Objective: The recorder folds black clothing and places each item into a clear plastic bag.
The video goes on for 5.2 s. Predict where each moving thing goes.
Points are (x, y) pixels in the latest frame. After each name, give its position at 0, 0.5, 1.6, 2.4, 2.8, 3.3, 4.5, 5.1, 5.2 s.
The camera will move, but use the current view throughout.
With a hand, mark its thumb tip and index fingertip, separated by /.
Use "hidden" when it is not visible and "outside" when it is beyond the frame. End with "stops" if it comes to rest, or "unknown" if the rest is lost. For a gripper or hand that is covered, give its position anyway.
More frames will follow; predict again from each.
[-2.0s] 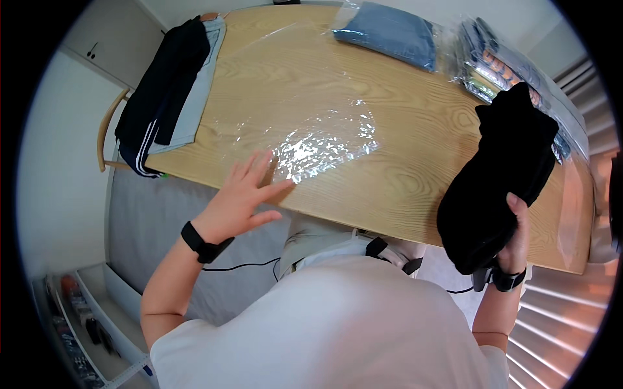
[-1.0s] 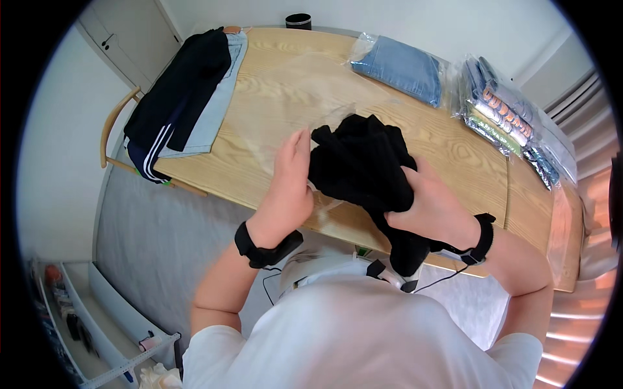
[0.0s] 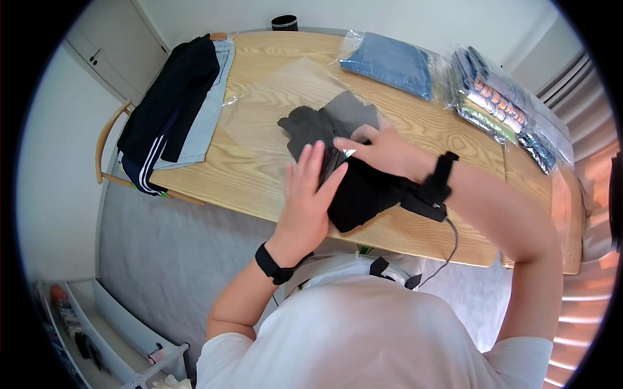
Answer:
folded black garment: (346, 156) (339, 155) (295, 140) (262, 150) (351, 127) (297, 109) (293, 113) (353, 125) (382, 135)
clear plastic bag: (307, 126) (309, 136) (292, 134) (261, 142) (346, 131) (317, 134) (305, 156) (354, 168) (378, 177)
left hand: (311, 204)/(341, 164) (311, 219)/(301, 230) (298, 211)/(296, 224) (296, 215)/(292, 226) (336, 218)/(330, 223) (321, 235)/(315, 241) (215, 197)/(231, 199) (299, 162)/(296, 169) (327, 163)/(321, 171)
right hand: (338, 149)/(355, 136) (362, 198)/(325, 177) (323, 151)/(319, 161) (285, 154)/(285, 159) (370, 143)/(371, 138) (312, 118)/(303, 130) (398, 127)/(394, 129) (419, 162)/(418, 166) (449, 178)/(445, 182)

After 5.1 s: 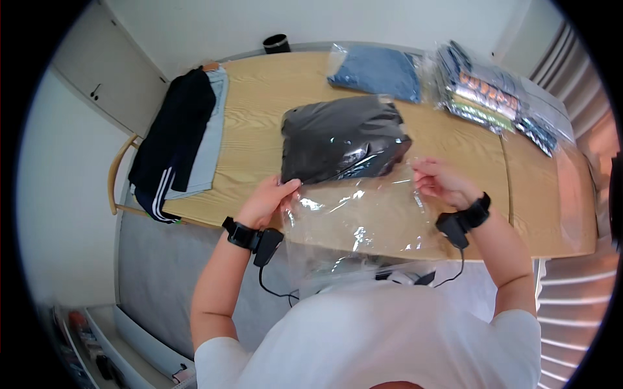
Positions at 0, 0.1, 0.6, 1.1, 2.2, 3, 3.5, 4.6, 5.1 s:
folded black garment: (344, 139) (373, 145) (404, 166) (404, 166) (408, 191) (408, 192) (399, 191) (410, 196) (404, 188)
clear plastic bag: (350, 180) (374, 186) (399, 202) (401, 195) (413, 195) (410, 190) (407, 190) (415, 196) (407, 189)
left hand: (298, 180)/(297, 188) (324, 179)/(320, 187) (320, 216)/(344, 196) (327, 207)/(336, 206) (340, 188)/(336, 210) (342, 162)/(344, 183) (317, 183)/(326, 196) (350, 199)/(342, 187) (390, 234)/(410, 191)
right hand: (414, 165)/(414, 170) (445, 177)/(442, 181) (463, 241)/(472, 213) (460, 232)/(451, 226) (479, 215)/(464, 230) (477, 195)/(466, 208) (473, 216)/(463, 229) (412, 234)/(410, 208) (412, 221)/(412, 194)

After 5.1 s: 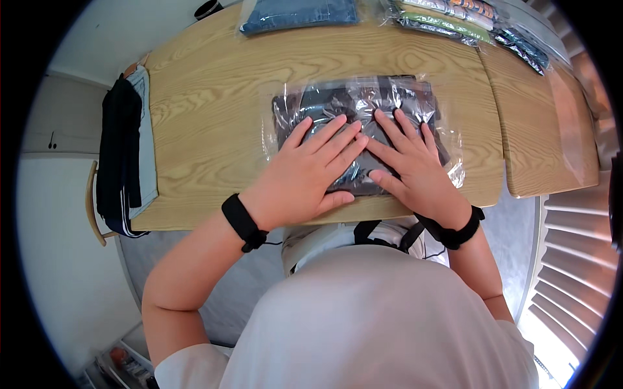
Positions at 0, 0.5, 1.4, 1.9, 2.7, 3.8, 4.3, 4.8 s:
folded black garment: (355, 134) (355, 129) (361, 132) (368, 137) (371, 81) (361, 138) (358, 139) (366, 136)
clear plastic bag: (358, 134) (358, 130) (363, 132) (372, 134) (371, 78) (362, 140) (361, 142) (367, 137)
left hand: (347, 197)/(361, 138) (344, 198)/(358, 141) (307, 200)/(312, 140) (277, 165)/(292, 117) (297, 105)/(292, 96) (337, 187)/(360, 145) (334, 194)/(360, 151) (311, 152)/(313, 98)
right hand: (373, 174)/(367, 140) (371, 178)/(364, 143) (438, 157)/(432, 128) (465, 154)/(452, 126) (436, 107)/(438, 99) (387, 192)/(364, 154) (387, 198)/(364, 158) (421, 166)/(414, 117)

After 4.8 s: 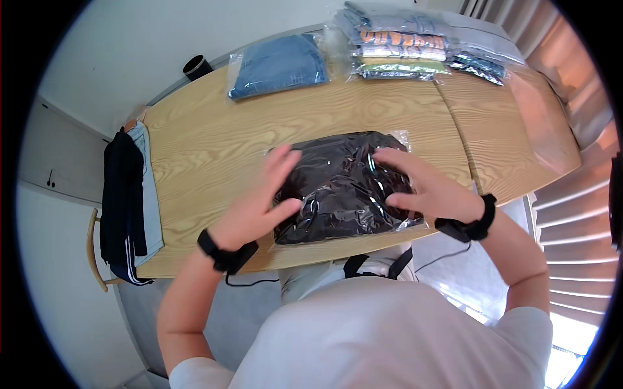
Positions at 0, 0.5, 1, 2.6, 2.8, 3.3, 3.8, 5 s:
folded black garment: (341, 187) (346, 189) (309, 131) (280, 56) stops
clear plastic bag: (343, 187) (346, 188) (309, 130) (280, 55) stops
black long-sleeve top: (123, 197) (123, 197) (123, 197) (112, 205) (119, 198) (105, 210) (179, 247) (312, 193)
left hand: (297, 205)/(294, 160) (291, 209)/(287, 203) (246, 157)/(250, 153) (135, 187)/(131, 190) (145, 215)/(134, 218) (135, 161)/(130, 158) (301, 292)/(299, 261) (246, 243)/(232, 210)
right hand: (391, 203)/(381, 162) (406, 215)/(399, 195) (379, 140)/(370, 125) (330, 109)/(321, 110) (333, 110)/(325, 111) (329, 109)/(321, 110) (293, 154)/(285, 176) (424, 172)/(416, 174)

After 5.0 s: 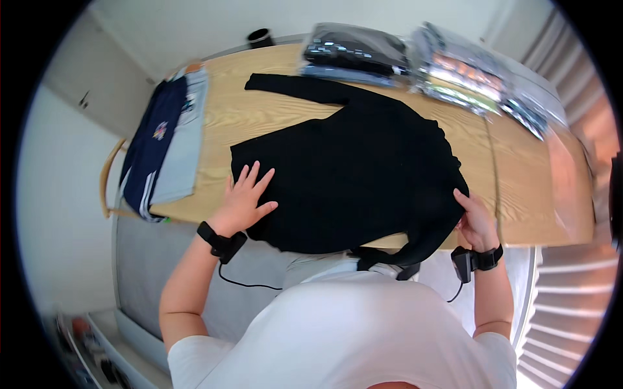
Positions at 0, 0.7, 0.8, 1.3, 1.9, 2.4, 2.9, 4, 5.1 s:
black long-sleeve top: (355, 175) (397, 182) (393, 184) (389, 191) (392, 184) (406, 184) (417, 183) (401, 180) (396, 184)
left hand: (273, 206)/(271, 171) (281, 205)/(298, 186) (280, 233)/(291, 215) (271, 236)/(287, 223) (293, 185)/(286, 180) (328, 191)/(335, 162) (423, 193)/(419, 199) (297, 168)/(309, 155) (285, 215)/(306, 194)
right hand: (456, 190)/(448, 190) (449, 261)/(454, 252) (439, 263)/(443, 247) (447, 270)/(443, 267) (466, 210)/(455, 205) (452, 231)/(444, 229) (470, 225)/(480, 215) (465, 233)/(473, 228) (481, 235)/(478, 225)

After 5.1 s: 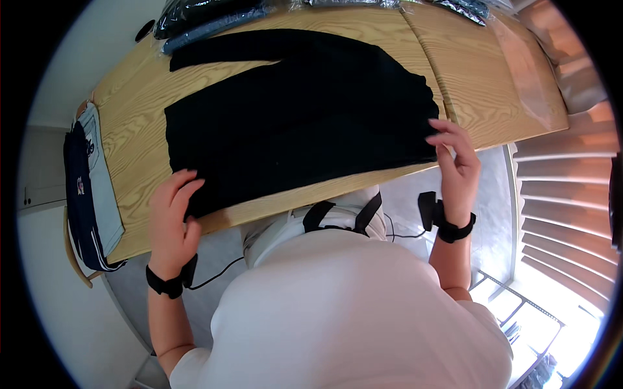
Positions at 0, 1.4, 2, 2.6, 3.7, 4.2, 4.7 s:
black long-sleeve top: (302, 122) (299, 112) (292, 133) (290, 138) (317, 129) (311, 132) (308, 133)
left hand: (192, 216)/(200, 184) (189, 107)/(190, 97) (181, 156)/(181, 149) (170, 164)/(175, 155) (274, 105)/(269, 89) (298, 194)/(299, 179) (295, 213)/(298, 186)
right hand: (436, 149)/(427, 138) (328, 9)/(335, 5) (377, 70)/(385, 70) (375, 59)/(378, 60) (417, 77)/(404, 61) (411, 87)/(399, 78) (412, 87)/(404, 81)

